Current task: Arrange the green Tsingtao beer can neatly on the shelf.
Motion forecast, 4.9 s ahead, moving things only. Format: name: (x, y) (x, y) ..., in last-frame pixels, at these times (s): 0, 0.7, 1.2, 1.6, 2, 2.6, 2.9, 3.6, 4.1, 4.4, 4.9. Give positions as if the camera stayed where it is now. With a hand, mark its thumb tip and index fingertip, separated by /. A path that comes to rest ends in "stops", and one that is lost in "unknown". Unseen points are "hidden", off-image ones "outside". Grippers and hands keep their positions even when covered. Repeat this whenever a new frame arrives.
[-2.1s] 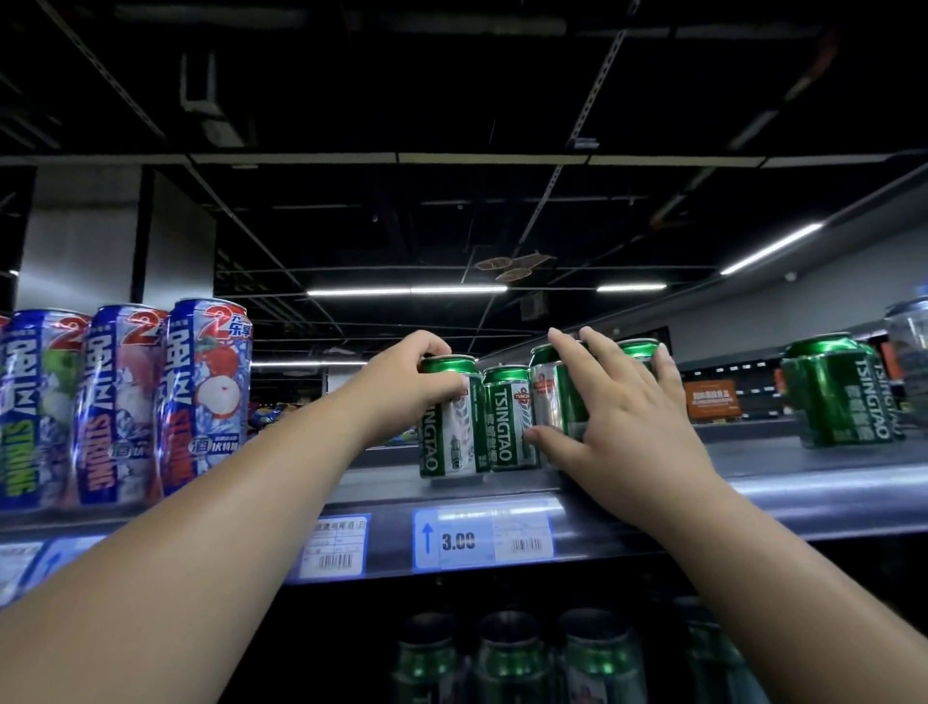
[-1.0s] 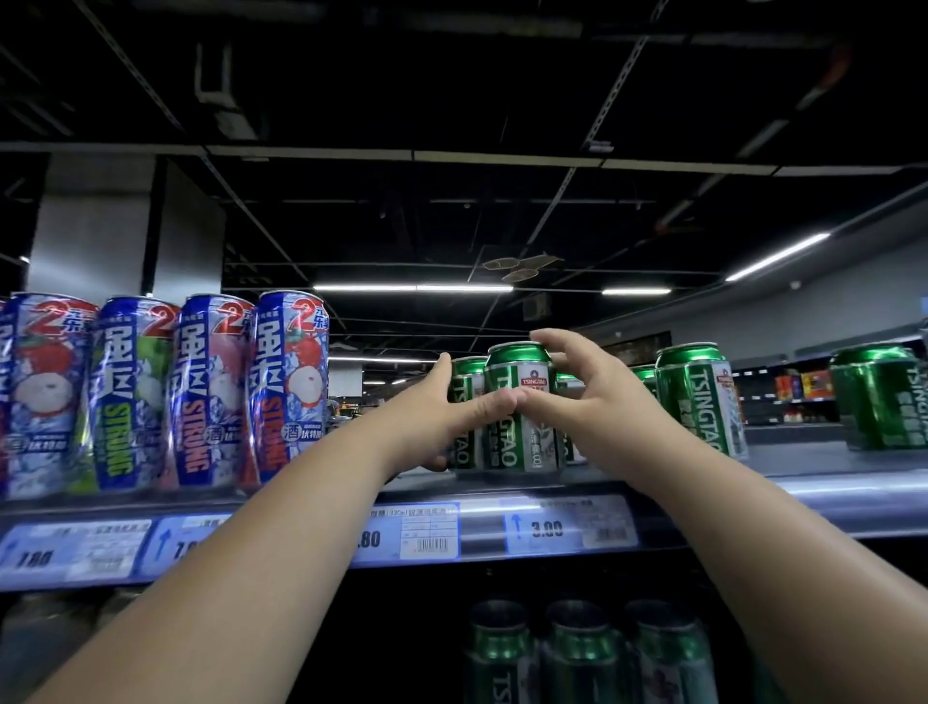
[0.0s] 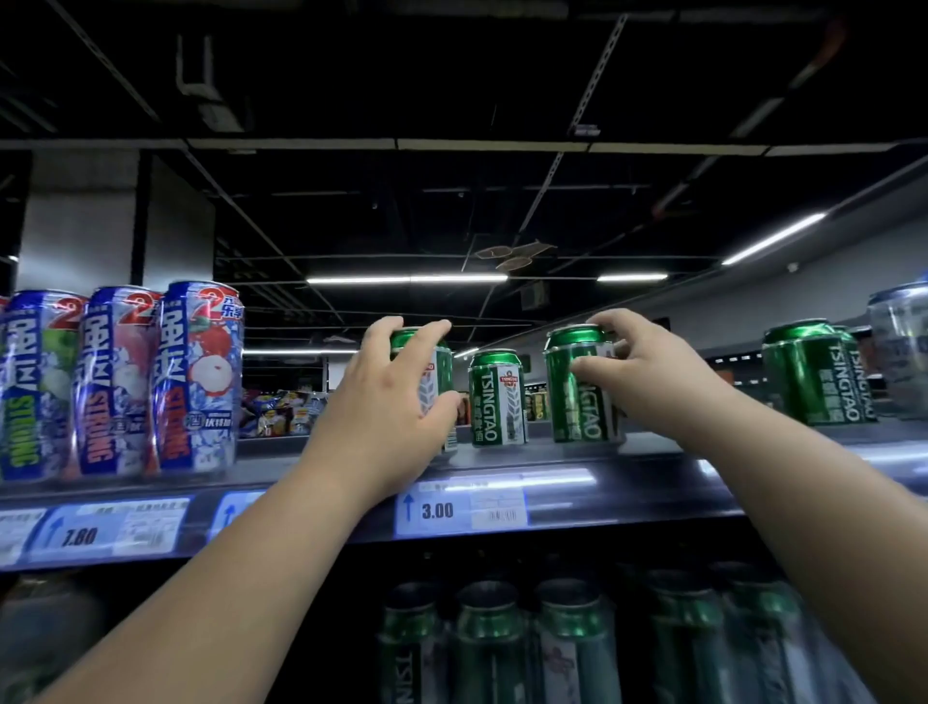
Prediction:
green Tsingtao beer can: (497, 398) (497, 400) (476, 395) (472, 395) (472, 395) hidden hidden hidden hidden hidden hidden
green Tsingtao beer can: (583, 383) (627, 381) (627, 381) (627, 381) (566, 372) (482, 390) stops
green Tsingtao beer can: (584, 393) (584, 393) (584, 393) (584, 393) (584, 393) (584, 393) (584, 393) (570, 391) (544, 390) (536, 390) (536, 390)
left hand: (455, 387)/(443, 316) (450, 390)/(393, 295) (459, 404)/(387, 306) (452, 393)/(379, 306) (457, 395)/(387, 306) (472, 405)/(387, 302) (478, 412)/(392, 298) (479, 410)/(396, 300) (476, 412)/(402, 299) (486, 409)/(410, 301) (809, 419)/(769, 333)
right hand: (572, 359)/(583, 318) (468, 365)/(481, 307) (455, 382)/(451, 345) (580, 324)/(603, 276) (541, 344)/(555, 322) (451, 358)/(485, 317) (543, 355)/(564, 303) (566, 389)/(558, 359) (530, 379)/(552, 324) (666, 354)/(688, 285) (792, 382)/(815, 316)

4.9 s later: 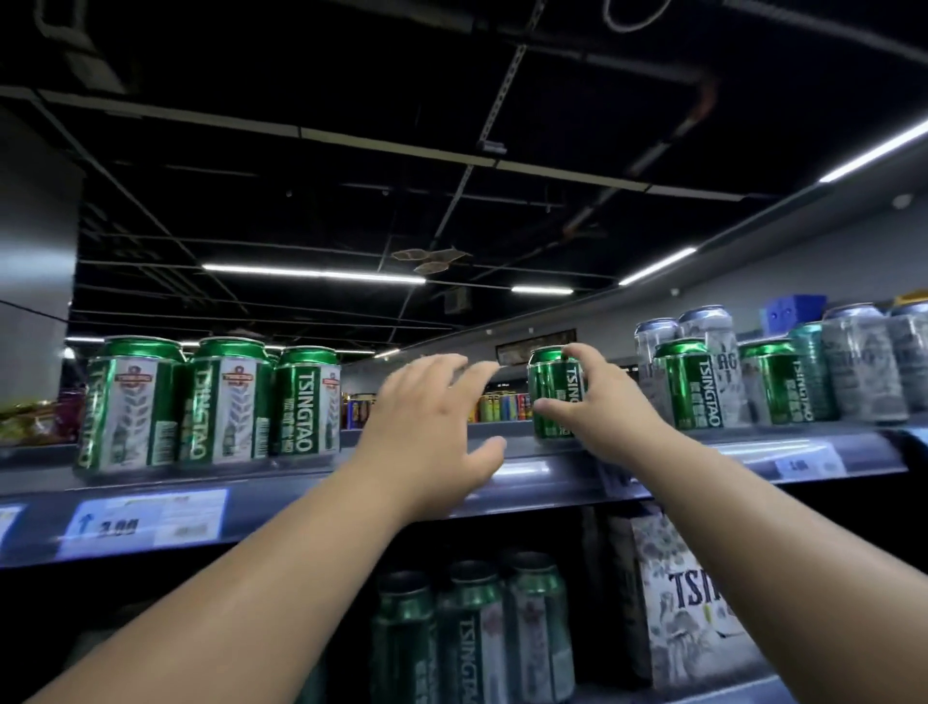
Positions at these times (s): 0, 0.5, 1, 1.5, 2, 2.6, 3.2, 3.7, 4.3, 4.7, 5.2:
green Tsingtao beer can: (555, 392) (511, 383) (330, 379) (301, 388) (305, 397) stops
green Tsingtao beer can: (575, 392) (575, 392) (575, 392) (575, 392) (575, 392) (585, 393) (423, 391) (390, 396) (390, 396) (390, 396) hidden
green Tsingtao beer can: (687, 385) (687, 385) (687, 385) (687, 385) (687, 385) (687, 385) (687, 385) (687, 385) (686, 384) (590, 361) (396, 376)
left hand: (504, 434)/(494, 357) (370, 411)/(353, 342) (251, 409)/(231, 330) (259, 426)/(235, 338) (284, 430)/(269, 347) (472, 443)/(452, 376) (331, 425)/(304, 349) (373, 434)/(357, 362) (561, 451)/(541, 437) (477, 442)/(462, 395) (348, 415)/(325, 333)
right hand: (532, 400)/(564, 342) (489, 374)/(517, 322) (305, 362)/(343, 298) (279, 374)/(318, 313) (298, 398)/(361, 312) (569, 394)/(595, 333) (409, 380)/(427, 337) (398, 379)/(438, 314) (669, 397)/(715, 339) (570, 369)/(619, 297) (372, 387)/(414, 305)

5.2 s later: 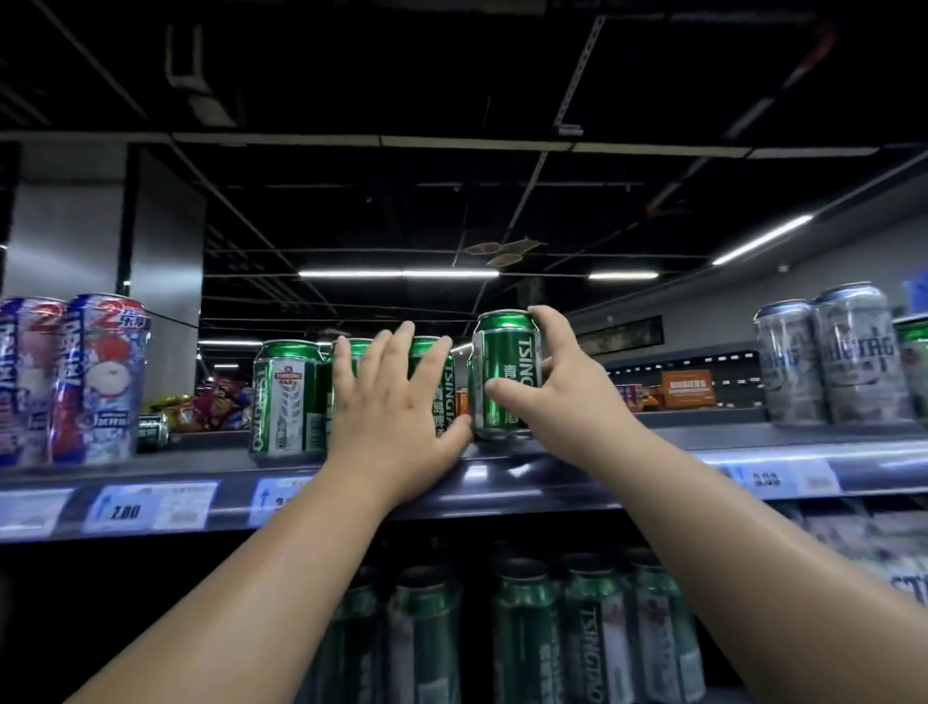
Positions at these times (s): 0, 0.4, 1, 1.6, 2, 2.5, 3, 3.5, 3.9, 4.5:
green Tsingtao beer can: (508, 372) (495, 388) (484, 386) stops
green Tsingtao beer can: (915, 367) (915, 367) (915, 367) (915, 367) (915, 367) outside outside (628, 361) (553, 385) (549, 386)
left hand: (468, 409)/(441, 333) (467, 418)/(443, 336) (472, 423)/(452, 331) (671, 479)/(649, 419) (919, 435)/(852, 413) (920, 434)/(846, 446) (888, 425)/(816, 399) (576, 416)/(539, 360) (527, 417)/(503, 335) (526, 417)/(499, 330)
right hand: (490, 383)/(525, 302) (453, 407)/(513, 308) (452, 411)/(493, 306) (750, 426)/(798, 350) outside (910, 373)/outside outside (614, 364)/(651, 284) (540, 389)/(576, 314) (530, 393)/(581, 320)

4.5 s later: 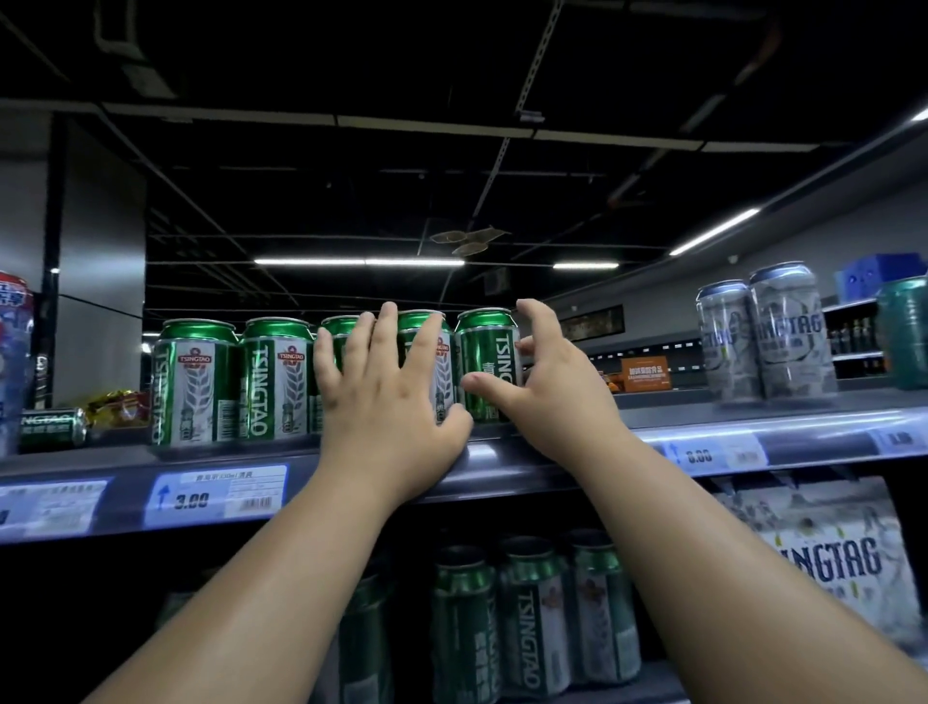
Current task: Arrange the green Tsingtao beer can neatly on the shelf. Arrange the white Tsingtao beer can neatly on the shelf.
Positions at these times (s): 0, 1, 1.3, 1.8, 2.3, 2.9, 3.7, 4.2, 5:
tall white Tsingtao beer can: (790, 331) (790, 331) (790, 331) (790, 331) (790, 331) (790, 331) (796, 329) (765, 328) (704, 332)
left hand: (460, 397)/(432, 306) (454, 392)/(422, 299) (451, 392)/(419, 299) (444, 396)/(415, 304) (451, 412)/(412, 314) (569, 444)/(544, 354) (814, 340)/(779, 292) (823, 347)/(748, 302) (771, 348)/(670, 292)
right hand: (465, 372)/(520, 297) (482, 387)/(521, 293) (482, 387)/(515, 305) (465, 395)/(499, 291) (461, 422)/(500, 324) (605, 437)/(629, 340) (812, 353)/(811, 306) (834, 358)/(809, 308) (752, 340)/(760, 270)

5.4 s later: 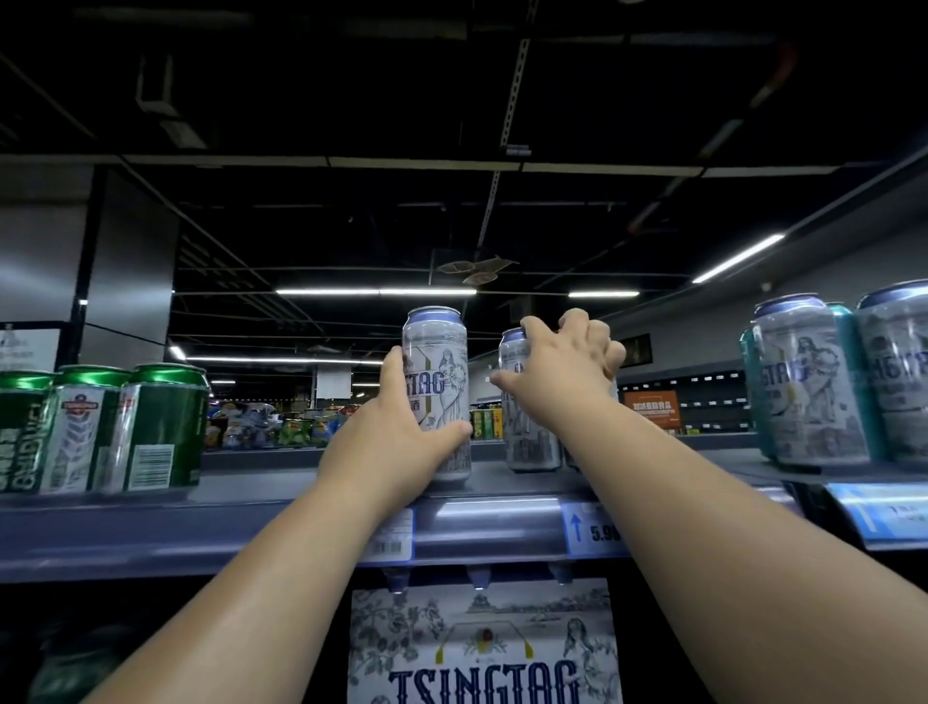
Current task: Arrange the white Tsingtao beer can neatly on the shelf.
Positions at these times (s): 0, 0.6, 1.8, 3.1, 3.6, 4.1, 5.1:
tall white Tsingtao beer can: (529, 399) (529, 395) (501, 387) stops
tall white Tsingtao beer can: (595, 385) (595, 385) (595, 385) (574, 388) (579, 385) (572, 384) (581, 386)
left hand: (468, 420)/(402, 340) (484, 421)/(409, 345) (485, 427)/(410, 349) (548, 428)/(501, 328) (543, 431)/(499, 330) (542, 432)/(502, 338) (702, 457)/(654, 376)
right hand: (494, 369)/(526, 337) (490, 356)/(524, 318) (483, 438)/(500, 390) (547, 426)/(562, 386) (547, 437)/(592, 314) (549, 432)/(598, 313) (709, 456)/(733, 354)

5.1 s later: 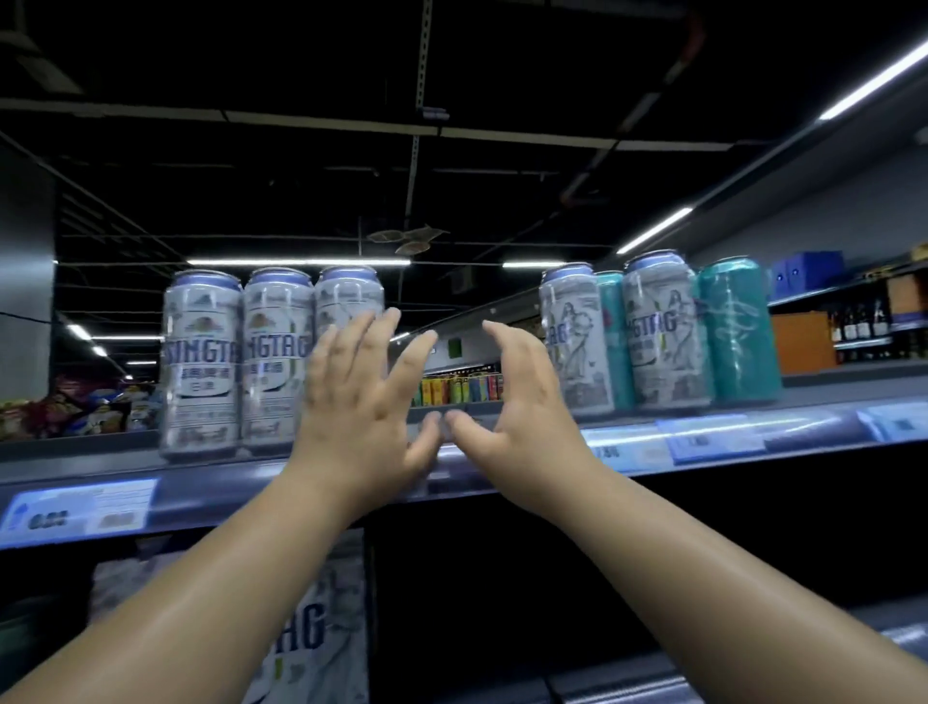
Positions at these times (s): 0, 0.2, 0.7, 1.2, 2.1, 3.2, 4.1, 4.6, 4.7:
tall white Tsingtao beer can: (576, 340) (576, 340) (577, 339) (579, 336) (546, 283) (272, 334) (217, 339) (312, 322) (368, 310)
tall white Tsingtao beer can: (666, 331) (666, 331) (658, 329) (657, 330) (647, 284) (420, 345) (361, 348) (318, 347) (306, 346)
left hand: (437, 415)/(417, 342) (524, 392)/(501, 327) (615, 361)/(568, 279) (616, 370)/(544, 278) (593, 324)/(517, 227) (331, 373)/(220, 264) (282, 380)/(151, 264) (363, 375)/(256, 246) (399, 377)/(312, 241)
right hand: (443, 413)/(477, 319) (536, 357)/(547, 274) (643, 350)/(689, 290) (639, 353)/(688, 286) (623, 320)/(684, 242) (391, 368)/(461, 307) (330, 394)/(393, 289) (329, 354)/(350, 299) (352, 354)/(365, 299)

